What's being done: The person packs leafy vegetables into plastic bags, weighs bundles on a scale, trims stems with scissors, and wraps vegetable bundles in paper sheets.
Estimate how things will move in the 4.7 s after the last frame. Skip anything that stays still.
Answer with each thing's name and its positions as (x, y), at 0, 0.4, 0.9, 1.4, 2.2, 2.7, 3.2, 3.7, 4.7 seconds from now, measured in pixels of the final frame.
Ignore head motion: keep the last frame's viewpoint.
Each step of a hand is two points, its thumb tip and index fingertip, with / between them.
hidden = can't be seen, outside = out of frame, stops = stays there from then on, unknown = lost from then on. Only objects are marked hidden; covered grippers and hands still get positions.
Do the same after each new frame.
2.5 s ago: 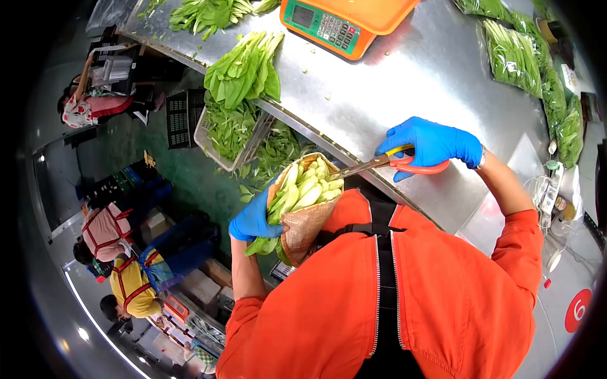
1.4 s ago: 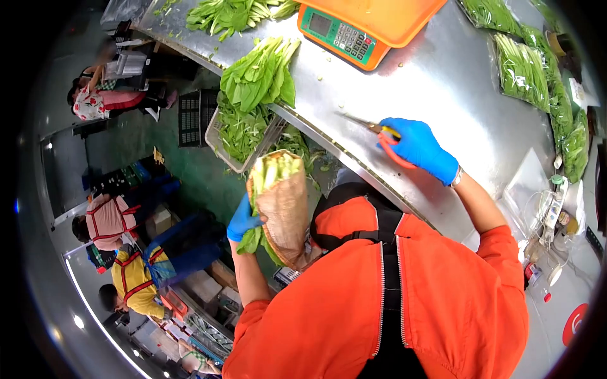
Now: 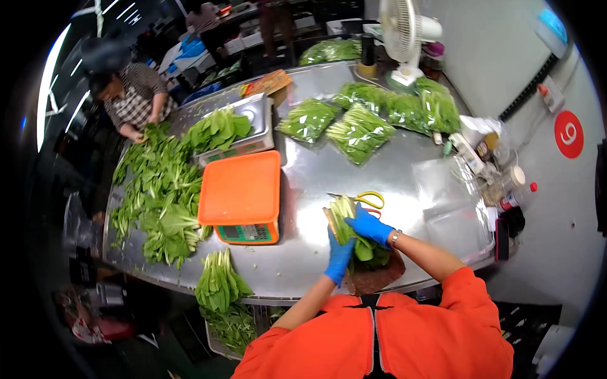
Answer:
brown wrapping sheet: (372, 270) (373, 271) (361, 252) (465, 247) (485, 266) (495, 271) (496, 269) (484, 265) (441, 262)
bundle of leafy greens: (358, 232) (351, 219) (371, 231) hidden hidden (505, 284) (506, 281) (487, 228) (460, 251)
clear plastic bag: (457, 232) (457, 232) (457, 232) (455, 231) (453, 229) (461, 232) (458, 231) (464, 221) (394, 187)
left hand: (354, 237)/(334, 220) (362, 230)/(348, 217) (367, 240)/(347, 225) (451, 232)/(448, 211) (456, 236)/(457, 231) (463, 244)/(464, 235) (458, 245)/(463, 237) (464, 222)/(464, 220) (384, 207)/(380, 206)
right hand: (347, 221)/(353, 206) (335, 229)/(352, 204) (346, 233)/(365, 197) (475, 229)/(477, 218) (495, 250)/(494, 242) (505, 254)/(507, 245) (506, 252)/(507, 244) (483, 257)/(488, 228) (438, 253)/(432, 212)

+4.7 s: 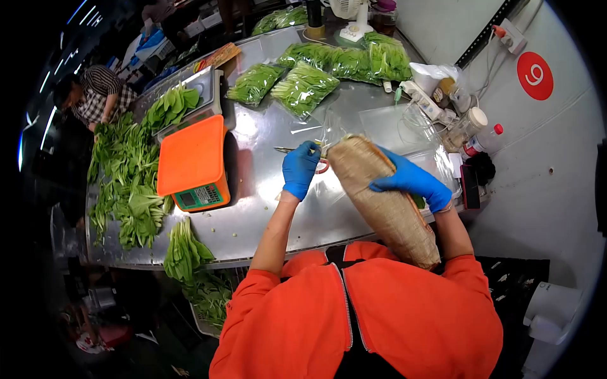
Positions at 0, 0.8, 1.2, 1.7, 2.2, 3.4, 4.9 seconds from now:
brown wrapping sheet: (382, 199) (345, 209) (320, 198) (308, 202) (308, 204) (319, 217) (334, 192)
bundle of leafy greens: (403, 185) (307, 165) (322, 164) (319, 182) (282, 157) (295, 182) (271, 161)
clear plastic bag: (327, 128) (287, 135) (258, 144) (249, 154) (255, 154) (265, 156) (272, 149)
left hand: (319, 150)/(316, 149) (283, 159)/(281, 158) (269, 175)/(268, 170) (269, 169)/(270, 157) (299, 163)/(294, 152) (288, 192)/(310, 190) (305, 164)/(299, 154)
right hand: (373, 186)/(366, 146) (317, 191)/(308, 149) (301, 185)/(296, 153) (285, 180)/(284, 158) (286, 177)/(281, 160) (296, 203)/(296, 164) (285, 181)/(278, 166)

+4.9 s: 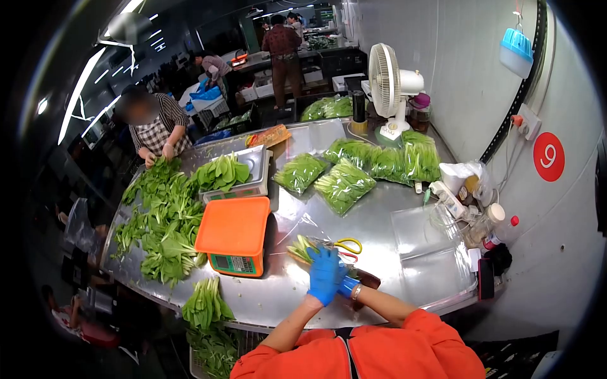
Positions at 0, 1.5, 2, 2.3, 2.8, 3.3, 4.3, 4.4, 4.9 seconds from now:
brown wrapping sheet: (358, 284) (373, 260) (351, 261) (346, 259) (349, 273) (352, 278) (359, 279) (362, 272) (449, 169)
bundle of leafy greens: (308, 251) hidden (344, 252) (354, 247) hidden hidden (344, 293) (343, 296) (361, 273)
clear plastic bag: (311, 242) (348, 263) (345, 260) (352, 254) (347, 282) (352, 285) (356, 288) (355, 292) (364, 268)
left hand: (338, 258)/(333, 250) (343, 249)/(325, 213) (342, 272)/(315, 236) (348, 266)/(325, 236) (359, 262)/(353, 241) (355, 250)/(355, 236) (359, 264)/(360, 252) (359, 265)/(361, 252) (339, 257)/(338, 243)
right hand: (317, 269)/(313, 255) (344, 256)/(338, 248) (339, 268)/(340, 238) (358, 277)/(355, 269) (359, 259)/(356, 255) (363, 261)/(366, 256) (378, 256)/(374, 255) (390, 245)/(381, 243) (453, 227)/(447, 214)

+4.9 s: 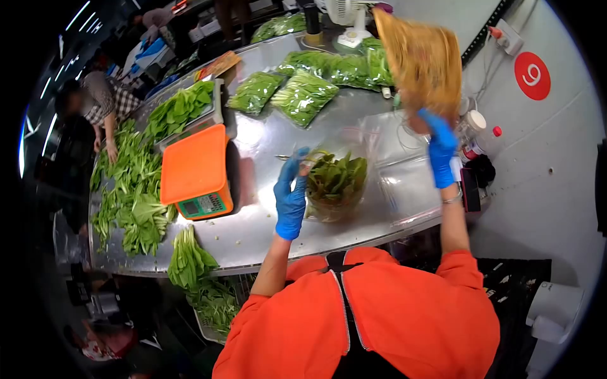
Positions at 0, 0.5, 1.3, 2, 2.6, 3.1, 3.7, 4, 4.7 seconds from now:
brown wrapping sheet: (422, 66) (415, 139) stops
bundle of leafy greens: (335, 184) (334, 180) (321, 173) (316, 166) (297, 191) (309, 165) (307, 170) (303, 202) (279, 160)
clear plastic bag: (337, 178) (335, 170) (320, 163) (315, 165) (294, 187) (307, 158) (304, 164) (300, 197) (280, 164)
left hand: (305, 168)/(302, 153) (311, 152)/(302, 140) (281, 135)/(285, 133) (264, 176)/(265, 179) (240, 186)/(243, 189) (254, 140)/(256, 140) (243, 170)/(246, 172) (239, 177)/(241, 179) (225, 184)/(238, 187)
right hand: (433, 127)/(426, 113) (371, 124)/(366, 122) (336, 118)/(335, 122) (364, 142)/(365, 145) (339, 150)/(340, 150) (332, 101)/(331, 104) (368, 139)/(368, 142) (347, 149)/(351, 156) (326, 155)/(327, 157)

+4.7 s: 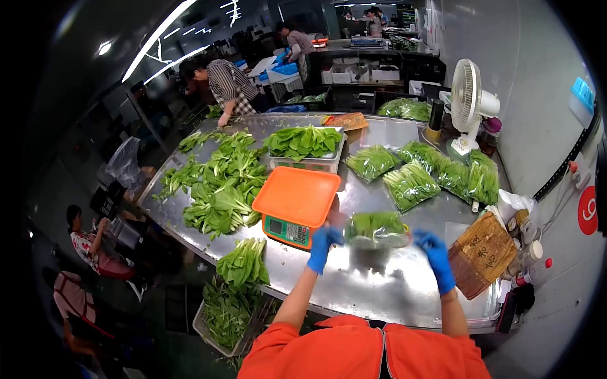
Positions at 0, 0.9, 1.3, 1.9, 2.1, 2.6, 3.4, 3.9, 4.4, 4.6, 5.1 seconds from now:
bundle of leafy greens: (377, 229) (370, 244) (371, 245) (371, 245) (371, 245) (371, 245) (371, 245) (371, 245) (372, 247) stops
clear plastic bag: (377, 233) (370, 260) (371, 264) (369, 263) (369, 263) (368, 264) (368, 261) (371, 260) (373, 257) stops
left hand: (327, 226)/(336, 234) (342, 281)/(347, 281) (338, 294)/(340, 297) (340, 300)/(339, 304) (342, 299)/(340, 302) (338, 300)/(336, 303) (341, 299)/(339, 301) (335, 291)/(344, 281) (340, 273)/(345, 269) (342, 261)/(347, 264) (340, 263)/(345, 268)
right hand: (418, 242)/(417, 244) (399, 274)/(399, 269) (401, 281)/(404, 273) (340, 311)/(342, 305) (348, 312)/(350, 306) (416, 325)/(421, 324) (420, 338)/(423, 343) (419, 298)/(416, 288) (406, 280)/(405, 277) (409, 277)/(408, 277) (405, 247)/(394, 244)

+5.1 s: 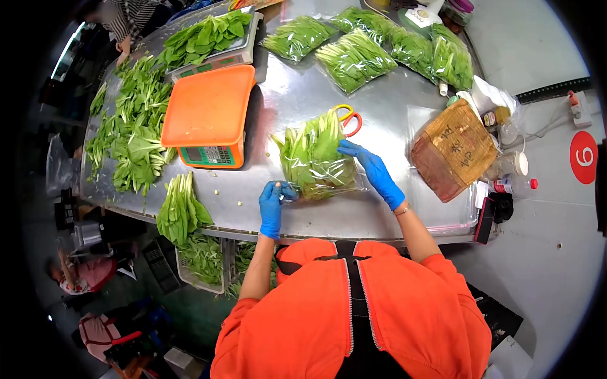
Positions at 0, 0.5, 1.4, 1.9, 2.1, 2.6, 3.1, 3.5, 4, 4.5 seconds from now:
brown wrapping sheet: (453, 150) (453, 150) (453, 150) (453, 150) (453, 150) (453, 150) (453, 150) (453, 150) (457, 150) (475, 141)
bundle of leafy greens: (316, 156) (315, 154) (316, 147) (314, 146) (312, 145) (295, 179) (307, 64) (317, 36) stops
clear plastic bag: (318, 159) (315, 156) (316, 147) (314, 146) (312, 146) (295, 179) (307, 63) (317, 36) stops
left hand: (278, 182)/(286, 185) (281, 150)/(285, 152) (284, 147)/(282, 151) (285, 144)/(284, 147) (288, 134)/(285, 143) (276, 182)/(254, 173) (300, 73)/(265, 52) (330, 78)/(318, 56) (340, 161)/(331, 133) (283, 214)/(268, 196)
right hand: (359, 154)/(343, 148) (352, 133)/(341, 130) (364, 133)/(366, 125) (326, 137)/(334, 136) (332, 136)/(317, 137) (358, 167)/(360, 158) (333, 87)/(355, 59) (360, 97)/(367, 84) (408, 144)/(436, 134) (458, 147)/(471, 127)

